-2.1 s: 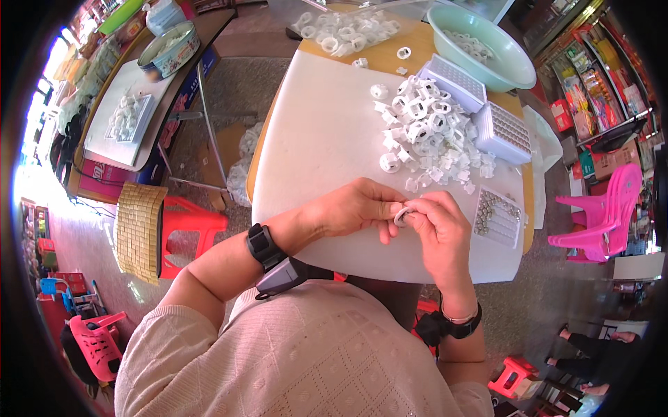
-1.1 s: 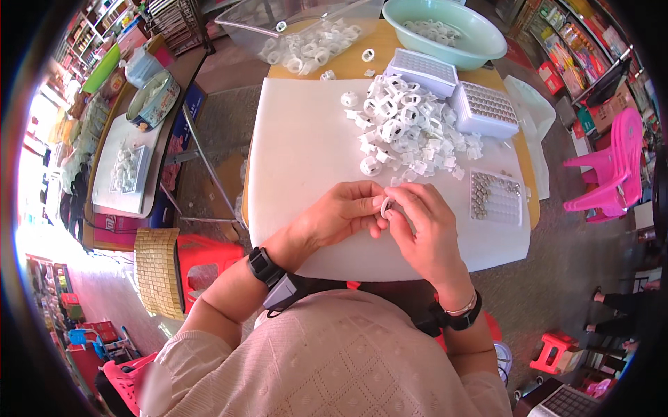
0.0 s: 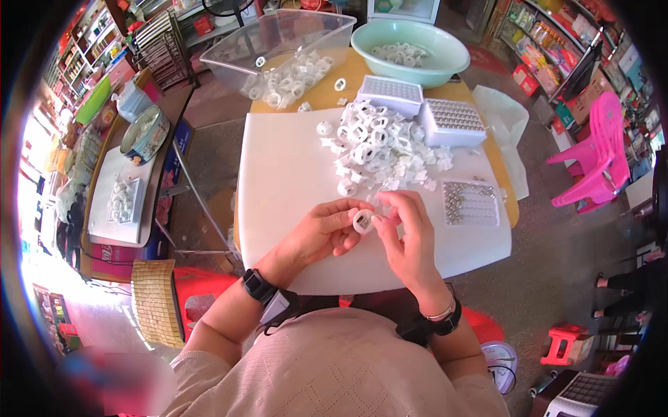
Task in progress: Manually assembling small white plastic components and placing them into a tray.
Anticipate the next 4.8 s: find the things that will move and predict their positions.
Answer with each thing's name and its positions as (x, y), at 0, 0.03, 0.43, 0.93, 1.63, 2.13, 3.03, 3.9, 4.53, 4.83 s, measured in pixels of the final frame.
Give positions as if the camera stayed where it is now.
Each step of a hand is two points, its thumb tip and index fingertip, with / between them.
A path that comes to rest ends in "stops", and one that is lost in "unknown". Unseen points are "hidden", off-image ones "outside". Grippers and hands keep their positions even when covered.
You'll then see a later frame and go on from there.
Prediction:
white plastic ring housing: (363, 221) (363, 222) (370, 212) (371, 211) (370, 213) (372, 218) (379, 216) (399, 209) hidden hidden
left hand: (352, 208)/(368, 212) (351, 208)/(368, 213) (360, 214)/(378, 205) (356, 209)/(373, 208) (354, 207)/(374, 206) (358, 212)/(378, 209) (371, 225)/(375, 211) (373, 223)/(377, 213) (354, 209)/(363, 206) (345, 197)/(355, 192)
right hand: (380, 220)/(380, 200) (383, 217)/(384, 198) (385, 211)/(384, 207) (411, 198)/(409, 189) (420, 210)/(420, 203) (389, 230)/(383, 219) (385, 222)/(389, 211) (409, 203)/(409, 193) (374, 163)/(378, 157) (375, 168)/(375, 165)

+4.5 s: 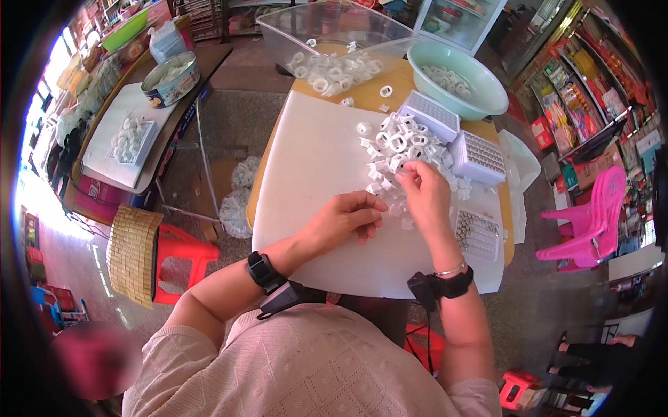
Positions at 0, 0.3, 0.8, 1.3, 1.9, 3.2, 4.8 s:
left hand: (376, 214)/(383, 213) (370, 200)/(379, 198) (366, 196)/(381, 192) (380, 213)/(394, 207) (378, 227)/(392, 218) (376, 218)/(388, 212) (373, 212)/(391, 210)
right hand: (402, 175)/(407, 170) (404, 180)/(405, 178) (399, 179)/(396, 169) (406, 218)/(406, 209) (394, 230)/(391, 233) (492, 211)/(495, 215) (435, 234)/(437, 231)

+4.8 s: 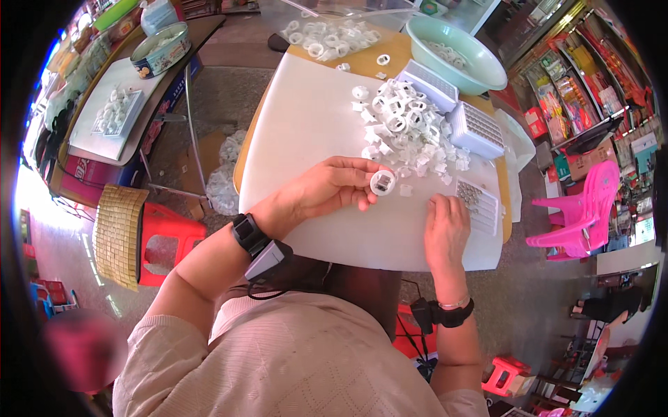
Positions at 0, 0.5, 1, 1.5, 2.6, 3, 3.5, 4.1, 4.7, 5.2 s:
white plastic ring housing: (383, 182) (380, 183) (386, 190) (386, 199) (380, 182) (380, 182) (384, 185) (386, 185) (386, 192) (387, 202)
silver button battery: hidden (405, 191) (388, 189) hidden hidden hidden hidden hidden hidden hidden
silver button battery: hidden hidden hidden hidden hidden hidden (426, 198) (422, 198) (388, 193) hidden
left hand: (370, 176)/(389, 175) (370, 165)/(390, 181) (378, 175)/(392, 190) (383, 191)/(396, 200) (371, 173)/(385, 178) (371, 174)/(385, 179) (374, 176)/(388, 180) (375, 179)/(390, 184) (378, 184)/(394, 188) (386, 194)/(397, 199)
right hand: (433, 204)/(435, 201) (413, 195)/(416, 190) (396, 194)/(397, 189) (394, 200)/(397, 190) (477, 214)/(478, 210) (475, 209)/(476, 205) (432, 210)/(434, 197) (427, 203)/(427, 198) (393, 197)/(396, 193) (398, 200)/(396, 193)

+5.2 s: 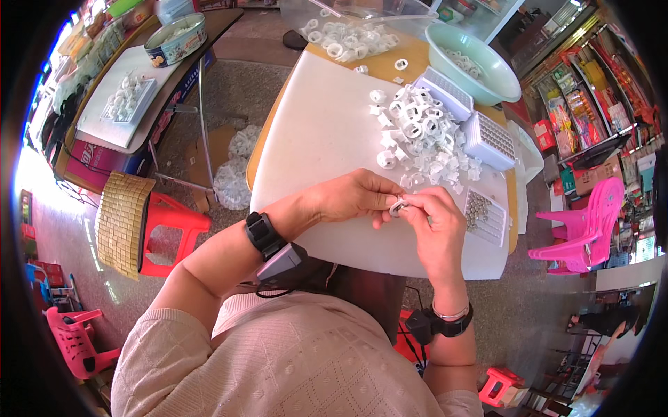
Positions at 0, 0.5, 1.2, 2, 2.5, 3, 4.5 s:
white plastic ring housing: (399, 207) (400, 196) (400, 197) (398, 199) (395, 184) (396, 178) (401, 190)
small white plastic cover: (418, 196) (418, 196) (418, 196) (418, 196) (418, 196) (414, 196) (402, 191)
left hand: (398, 200)/(408, 205) (392, 186)/(402, 198) (394, 189)/(400, 196) (392, 182)/(400, 192) (384, 173)/(398, 181) (383, 166)/(396, 181) (389, 178)/(403, 182)
right hand: (410, 206)/(408, 199) (415, 200)/(418, 181) (403, 202)/(408, 185) (411, 202)/(419, 184) (419, 200)/(418, 200) (415, 203)/(422, 199) (413, 201)/(416, 193)

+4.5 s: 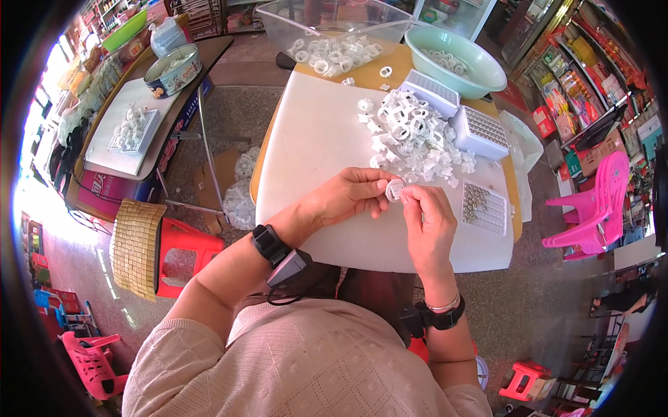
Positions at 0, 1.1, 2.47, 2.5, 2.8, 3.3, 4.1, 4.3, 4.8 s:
white plastic ring housing: hidden hidden (403, 181) (403, 181) (402, 188) (390, 191) (394, 189) stops
silver button battery: hidden hidden hidden hidden hidden hidden (463, 211) (433, 211) (431, 214)
left hand: (383, 180)/(397, 183) (394, 199)/(396, 190) (390, 177)/(398, 180) (391, 178)/(397, 181) (392, 183)/(392, 187) (381, 180)/(393, 182) (387, 180)/(398, 180) stops
right hand: (408, 199)/(409, 191) (409, 199)/(412, 192) (415, 181)/(409, 178) (414, 183)/(407, 179) (416, 186)/(414, 185) (422, 194)/(424, 187) (464, 216)/(468, 212) (438, 215)/(440, 214) (436, 218)/(435, 213)

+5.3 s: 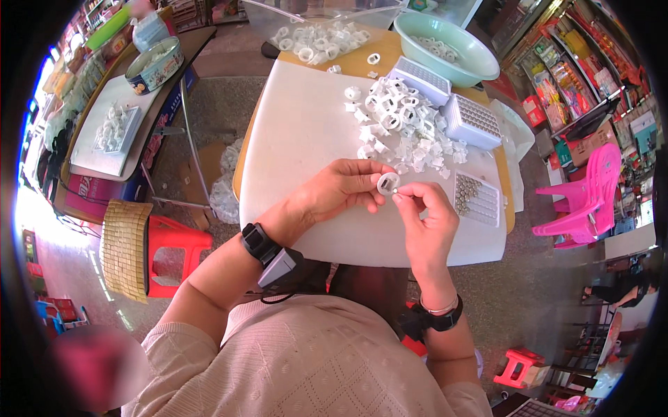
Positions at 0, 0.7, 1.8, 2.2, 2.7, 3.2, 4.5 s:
right hand: (402, 196)/(404, 191) (393, 195)/(401, 188) (425, 210)/(425, 205) (426, 209)/(424, 202) (397, 192)/(400, 188) (399, 191)/(401, 179) (391, 190)/(397, 169)

